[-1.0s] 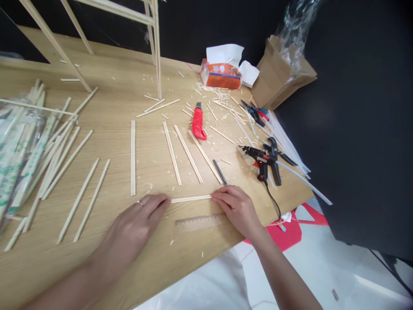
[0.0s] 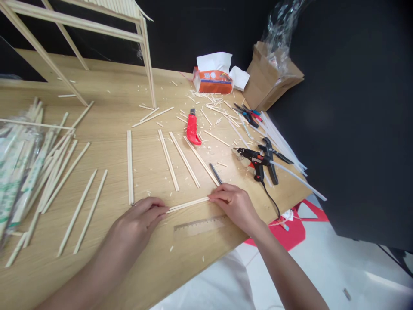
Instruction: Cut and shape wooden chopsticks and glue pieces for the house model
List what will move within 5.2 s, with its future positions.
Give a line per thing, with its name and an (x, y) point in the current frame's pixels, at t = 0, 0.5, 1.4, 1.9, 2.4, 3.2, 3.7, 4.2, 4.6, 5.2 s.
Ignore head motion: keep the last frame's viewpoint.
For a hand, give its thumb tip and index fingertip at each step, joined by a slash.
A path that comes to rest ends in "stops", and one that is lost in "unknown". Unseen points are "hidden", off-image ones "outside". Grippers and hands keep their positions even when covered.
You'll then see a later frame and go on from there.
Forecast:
black hot glue gun: (255, 159) (255, 159) (255, 159) (280, 165) (245, 211) (243, 207) (244, 206) (240, 205) stops
pair of cut wooden chopsticks: (187, 205) (197, 201) stops
left hand: (163, 214)/(168, 214) (187, 212)/(197, 207) (184, 213)/(197, 205) stops
right hand: (212, 199)/(207, 200) (213, 198)/(207, 200) (254, 169)/(262, 165) (264, 174)/(261, 174) (238, 221)/(233, 212) (236, 217)/(229, 208) (237, 215)/(232, 218) (235, 216)/(236, 227) (235, 215)/(236, 226) (237, 214)/(236, 223)

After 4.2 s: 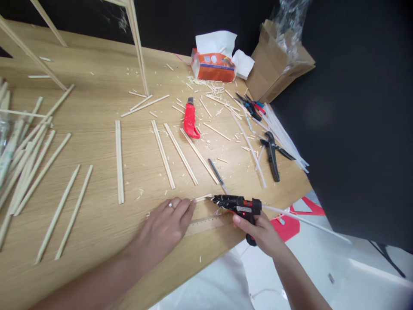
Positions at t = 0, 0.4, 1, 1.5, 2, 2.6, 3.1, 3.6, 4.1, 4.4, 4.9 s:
black hot glue gun: (241, 206) (242, 205) (244, 203) (245, 202) (246, 200) (238, 200) (234, 200) (232, 199) (232, 198) (234, 198) (245, 188)
left hand: (180, 216)/(196, 204) (179, 215)/(196, 203) (180, 215)/(196, 203) (180, 214)/(195, 202) (181, 215)/(195, 202) (180, 215)/(196, 202) (178, 212)/(198, 196) stops
right hand: (234, 216)/(236, 227) (235, 215)/(236, 226) (237, 214)/(236, 223) (238, 212)/(236, 219) (240, 211)/(245, 221) (234, 212)/(233, 217) (231, 212)/(232, 220) (230, 211)/(233, 221) (231, 211)/(236, 221) (232, 210)/(238, 221) (228, 199)/(230, 194)

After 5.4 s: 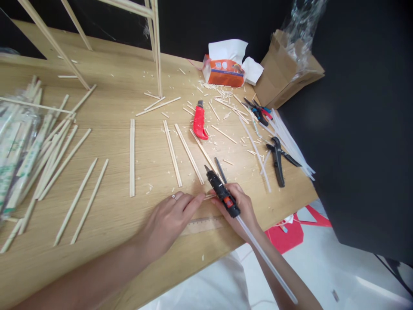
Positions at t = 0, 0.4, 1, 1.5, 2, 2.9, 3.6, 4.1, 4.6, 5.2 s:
black hot glue gun: (223, 194) (222, 194) (222, 194) (220, 194) (221, 192) (237, 199) (234, 195) (230, 195) (231, 194) (222, 195)
pair of cut wooden chopsticks: (206, 197) (206, 197) (206, 198) (192, 200) (188, 202) (187, 202) (186, 202) (185, 203) stops
left hand: (185, 209)/(203, 196) (186, 210)/(203, 197) (187, 210)/(203, 196) (175, 211)/(192, 198) (166, 211)/(175, 201) stops
right hand: (223, 204)/(218, 200) (225, 203)/(219, 199) (225, 203)/(219, 200) (224, 201)/(218, 199) (223, 200)/(216, 198) (231, 210)/(227, 211) (229, 207)/(237, 217) (225, 206)/(239, 218) (226, 205)/(240, 216) (218, 208)/(231, 216)

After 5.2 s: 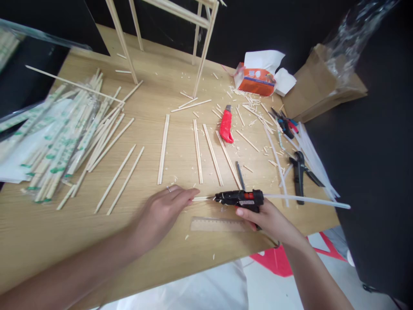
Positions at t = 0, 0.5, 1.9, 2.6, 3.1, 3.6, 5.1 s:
black hot glue gun: (242, 199) (241, 198) (238, 197) (248, 194) (242, 196) (256, 198) hidden
right hand: (237, 210)/(249, 221) (236, 210)/(247, 222) (232, 210)/(223, 196) (241, 207)/(240, 208) (237, 209)/(231, 202) (250, 209)/(253, 214) unknown

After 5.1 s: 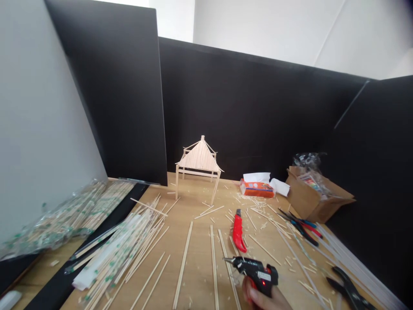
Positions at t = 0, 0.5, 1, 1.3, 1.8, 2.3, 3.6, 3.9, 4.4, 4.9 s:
black hot glue gun: hidden (258, 272) (258, 274) (267, 276) (273, 296) outside outside outside outside outside

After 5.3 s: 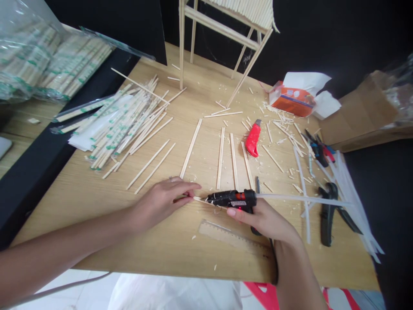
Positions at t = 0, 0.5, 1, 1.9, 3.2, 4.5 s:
black hot glue gun: (234, 200) (229, 199) (230, 199) (230, 199) (232, 198) (303, 206)
pair of cut wooden chopsticks: (207, 202) (202, 202) (202, 202) (202, 202) (205, 202) (222, 203)
left hand: (191, 197)/(201, 189) (191, 197)/(201, 187) (191, 197)/(201, 186) (190, 197)/(201, 187) (192, 198)/(202, 188) (202, 201)/(208, 193)
right hand: (229, 212)/(223, 209) (224, 212)/(218, 208) (224, 211)/(214, 197) (225, 212)/(214, 195) (227, 209)/(229, 217) (292, 209)/(296, 207)

